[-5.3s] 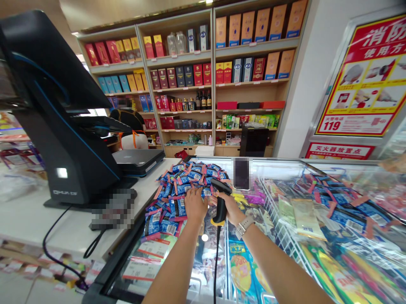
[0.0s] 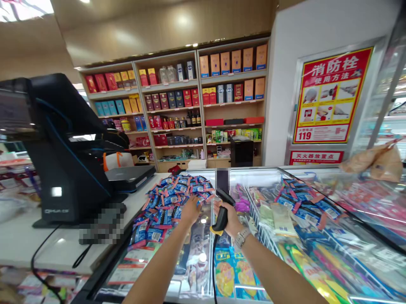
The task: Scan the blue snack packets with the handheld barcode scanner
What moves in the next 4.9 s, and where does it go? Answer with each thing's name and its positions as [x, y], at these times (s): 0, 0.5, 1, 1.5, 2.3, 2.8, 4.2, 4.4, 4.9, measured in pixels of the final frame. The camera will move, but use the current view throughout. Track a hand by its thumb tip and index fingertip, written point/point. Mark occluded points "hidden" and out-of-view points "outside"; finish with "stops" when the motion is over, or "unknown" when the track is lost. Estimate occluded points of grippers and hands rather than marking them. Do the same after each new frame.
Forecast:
black handheld barcode scanner: [223, 210] [215, 214] [221, 216] [223, 212] [218, 221] [260, 219] [235, 212] [228, 217] [231, 215]
blue snack packet: [202, 199] [201, 209] [208, 207] [206, 209] [196, 206] [202, 207] hidden hidden hidden
blue snack packet: hidden hidden hidden hidden hidden hidden [206, 197] [201, 201] [214, 207]
left hand: [199, 204]/[202, 199] [204, 213]/[206, 205] [209, 215]/[203, 199] [205, 207]/[205, 208] [194, 201]/[193, 206] [205, 203]/[203, 204] [203, 199]/[203, 193] [200, 204]/[202, 204] [211, 213]/[211, 201]
right hand: [220, 202]/[220, 203] [208, 207]/[214, 208] [211, 209]/[218, 211] [212, 207]/[220, 207] [211, 222]/[217, 233] [250, 211]/[251, 213] [231, 205]/[232, 205] [221, 207]/[224, 210] [224, 208]/[228, 208]

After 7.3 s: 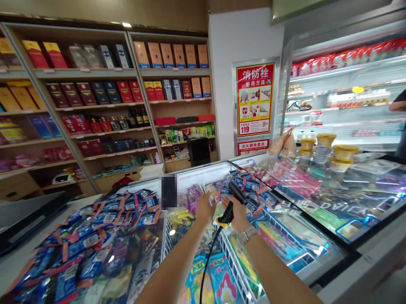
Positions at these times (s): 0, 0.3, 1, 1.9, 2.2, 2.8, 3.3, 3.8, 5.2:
black handheld barcode scanner: [232, 203] [207, 219] [175, 237] [163, 246] [165, 246] [222, 211] [234, 202] hidden [183, 233]
blue snack packet: hidden hidden [156, 237] [138, 234] [141, 233] [191, 212] [219, 201] hidden hidden
blue snack packet: hidden hidden hidden hidden hidden hidden hidden [145, 226] [159, 232]
left hand: [214, 203]/[212, 192] [165, 221]/[163, 210] [161, 240]/[158, 226] [133, 233]/[133, 242] [135, 233]/[134, 243] unknown
right hand: [227, 196]/[229, 197] [200, 213]/[202, 213] [164, 234]/[169, 231] [153, 253]/[161, 265] [156, 250]/[163, 265] [217, 200]/[218, 203] [229, 193]/[231, 195] unknown

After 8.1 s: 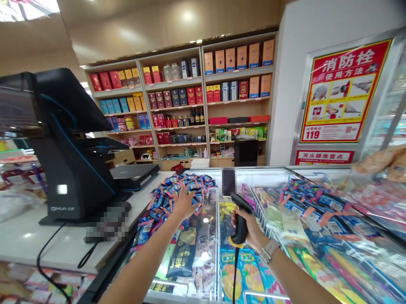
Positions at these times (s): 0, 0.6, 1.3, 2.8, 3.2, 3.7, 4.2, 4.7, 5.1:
black handheld barcode scanner: [249, 216] [251, 217] [253, 216] hidden [264, 214] [212, 216] [253, 211] [258, 225] [255, 226]
blue snack packet: [195, 198] [234, 202] [217, 199] [279, 198] hidden hidden hidden hidden hidden
blue snack packet: hidden hidden hidden hidden [195, 201] [190, 205] [233, 203] [220, 203] [221, 204]
left hand: [196, 205]/[195, 196] [236, 203]/[230, 203] [216, 198]/[215, 203] [276, 201]/[274, 192] [199, 203]/[199, 197] [186, 206]/[185, 206] [226, 201]/[222, 207] [222, 205]/[221, 205] [220, 205]/[219, 205]

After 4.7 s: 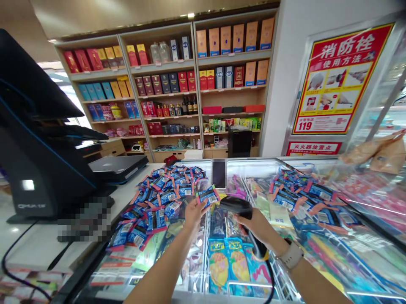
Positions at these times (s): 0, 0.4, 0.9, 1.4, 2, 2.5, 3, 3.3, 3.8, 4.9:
black handheld barcode scanner: [244, 219] [241, 219] [266, 208] [286, 199] [257, 208] [175, 229] [181, 223] [215, 212] [240, 209] [239, 215]
blue snack packet: [208, 197] [208, 198] [221, 199] [271, 190] hidden hidden hidden hidden hidden hidden
blue snack packet: hidden hidden hidden hidden hidden hidden [162, 208] [199, 202] [224, 197] hidden
left hand: [210, 199]/[209, 198] [208, 199]/[207, 198] [221, 203]/[218, 199] [271, 193]/[268, 182] [185, 206]/[188, 197] [153, 236]/[148, 214] [164, 213]/[166, 212] [193, 201]/[196, 210] [225, 200]/[221, 206] unknown

